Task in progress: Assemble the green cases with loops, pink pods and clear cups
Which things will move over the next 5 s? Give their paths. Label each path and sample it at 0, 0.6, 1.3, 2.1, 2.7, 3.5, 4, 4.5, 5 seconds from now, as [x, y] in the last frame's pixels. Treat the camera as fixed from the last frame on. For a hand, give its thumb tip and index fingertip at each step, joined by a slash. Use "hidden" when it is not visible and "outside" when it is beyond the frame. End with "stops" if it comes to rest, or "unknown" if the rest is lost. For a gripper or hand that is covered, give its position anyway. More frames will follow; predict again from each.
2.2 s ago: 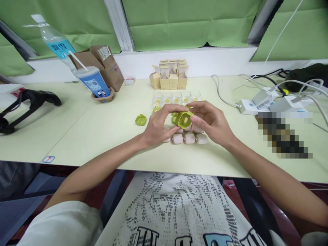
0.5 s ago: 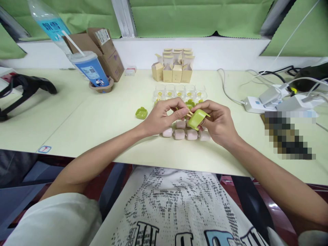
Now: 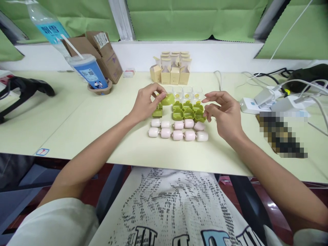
green plastic case: [168, 100] [168, 107] stops
green plastic case: [140, 115] [140, 115] [140, 115] [140, 115] [170, 105] [183, 122] stops
left hand: [167, 93]/[165, 96] [168, 101]/[169, 104] [156, 99]/[156, 100] [139, 122]/[141, 113] [171, 112]/[172, 99] [180, 127]/[186, 118] [181, 128]/[188, 119] [185, 130]/[188, 119] [188, 130]/[192, 118]
right hand: [203, 106]/[206, 98] [202, 106]/[204, 105] [221, 100]/[218, 98] [217, 114]/[217, 114] [197, 111]/[199, 105] [187, 126]/[184, 130] [186, 127]/[181, 130] [186, 128]/[179, 130] [189, 123]/[183, 128]

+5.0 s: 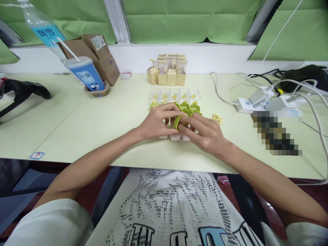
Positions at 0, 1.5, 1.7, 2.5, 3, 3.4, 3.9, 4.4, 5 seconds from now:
green plastic case: [178, 122] [186, 118] [190, 114] [174, 106] [165, 114] stops
small yellow loop: hidden hidden [183, 110] hidden hidden hidden [164, 107] stops
left hand: [184, 130]/[188, 118] [188, 130]/[191, 110] [185, 110]/[183, 111] [173, 100]/[171, 101] [163, 106]/[165, 109] [164, 106]/[165, 108] [161, 103]/[159, 100] [161, 96]/[157, 95] [161, 96]/[158, 93]
right hand: [185, 123]/[179, 128] [183, 118]/[186, 114] [186, 115]/[191, 109] [186, 112]/[191, 104] [194, 108]/[197, 108] [194, 109]/[196, 111] [197, 110]/[196, 112] [195, 109]/[189, 110] [179, 107]/[179, 109]

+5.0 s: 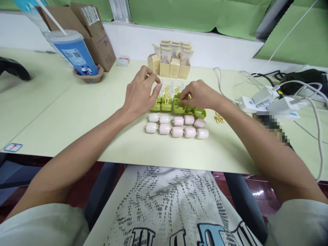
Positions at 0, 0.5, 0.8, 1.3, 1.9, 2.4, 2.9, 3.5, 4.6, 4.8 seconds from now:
green plastic case: [179, 109] [215, 101] [212, 100] [186, 99] [168, 90] [168, 92] [173, 89] [181, 101] [184, 109] [188, 104]
green plastic case: [178, 100] [216, 94] [210, 96] stops
small yellow loop: hidden hidden hidden hidden hidden [221, 113] [208, 91] [189, 103] [188, 105] [188, 106]
left hand: [164, 87]/[160, 84] [160, 85]/[157, 86] [161, 85]/[159, 86] [194, 112]/[197, 92] [176, 100]/[176, 83] [175, 99]/[175, 84] [174, 102]/[175, 84] [185, 119]/[185, 92] [192, 125]/[192, 102] [189, 120]/[191, 97]
right hand: [182, 101]/[181, 103] [219, 96]/[217, 97] [217, 95]/[214, 98] [201, 91]/[196, 99] [215, 114]/[217, 113] [217, 114]/[223, 114] [212, 95]/[205, 94] [193, 108]/[189, 103] [190, 115]/[185, 114] [195, 107]/[198, 93]

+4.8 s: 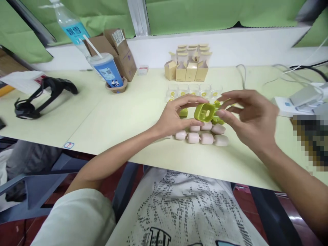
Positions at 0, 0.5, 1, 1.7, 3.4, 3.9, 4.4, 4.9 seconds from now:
green plastic case: [204, 113] [208, 124] [205, 113] [203, 115] [202, 109] [203, 111] [213, 115] [199, 113]
left hand: [206, 128]/[208, 105] [211, 134]/[217, 118] [208, 125]/[210, 105] [204, 124]/[209, 108] [203, 119]/[208, 102] [204, 123]/[210, 101] [207, 112]/[201, 115] [201, 102]/[193, 107]
right hand: [213, 115]/[216, 101] [200, 124]/[207, 117] unknown

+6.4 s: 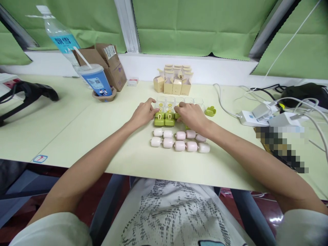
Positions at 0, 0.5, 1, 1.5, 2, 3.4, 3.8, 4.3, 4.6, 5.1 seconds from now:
green plastic case: [210, 111] [210, 111] [210, 111] [210, 111] [212, 111] [174, 102] [187, 110] [183, 114] [184, 116] [184, 117]
small yellow loop: hidden hidden hidden hidden hidden [214, 114] [194, 113] hidden hidden hidden
left hand: [158, 110]/[157, 105] [156, 104]/[154, 100] [154, 102]/[154, 96] [156, 104]/[156, 99] [160, 105]/[163, 103] [179, 110]/[180, 95] [188, 121]/[191, 102] [186, 130]/[183, 106] [187, 131]/[185, 108] [185, 132]/[185, 109]
right hand: [180, 117]/[177, 113] [252, 134]/[262, 142] [258, 127]/[271, 135] [234, 119]/[235, 114] [216, 113]/[214, 114] [215, 115]/[212, 115] [200, 113]/[193, 119] [190, 116]/[185, 123] [190, 116]/[187, 125] [194, 120]/[185, 127]

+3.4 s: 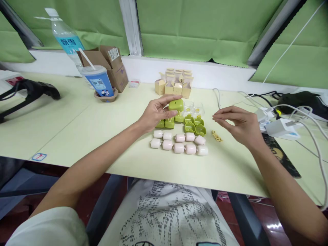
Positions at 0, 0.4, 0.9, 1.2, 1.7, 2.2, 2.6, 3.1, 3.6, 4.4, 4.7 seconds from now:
green plastic case: [176, 105] [188, 114] [184, 117] [184, 119] [184, 120] [185, 118] [188, 118] [192, 118] [186, 125] [183, 122] [183, 121]
small yellow loop: [214, 118] [195, 117] hidden hidden hidden [185, 118] [184, 116] [184, 114] [179, 116] hidden hidden
left hand: [180, 114]/[181, 99] [188, 124]/[191, 106] [186, 133]/[184, 110] [186, 134]/[186, 112] [185, 135]/[186, 112] [187, 132]/[185, 110] [190, 132]/[186, 110] [186, 113]/[185, 114] [187, 119]/[177, 118] [184, 114]/[176, 116] [184, 114]/[176, 116]
right hand: [214, 119]/[211, 119] [200, 118]/[193, 123] [190, 120]/[185, 126] [190, 120]/[187, 128] [194, 124]/[185, 130] [195, 121]/[188, 124] [185, 120]/[186, 111] [185, 119]/[190, 114] [186, 125]/[183, 121] [183, 124]/[180, 118] [184, 121]/[182, 116]

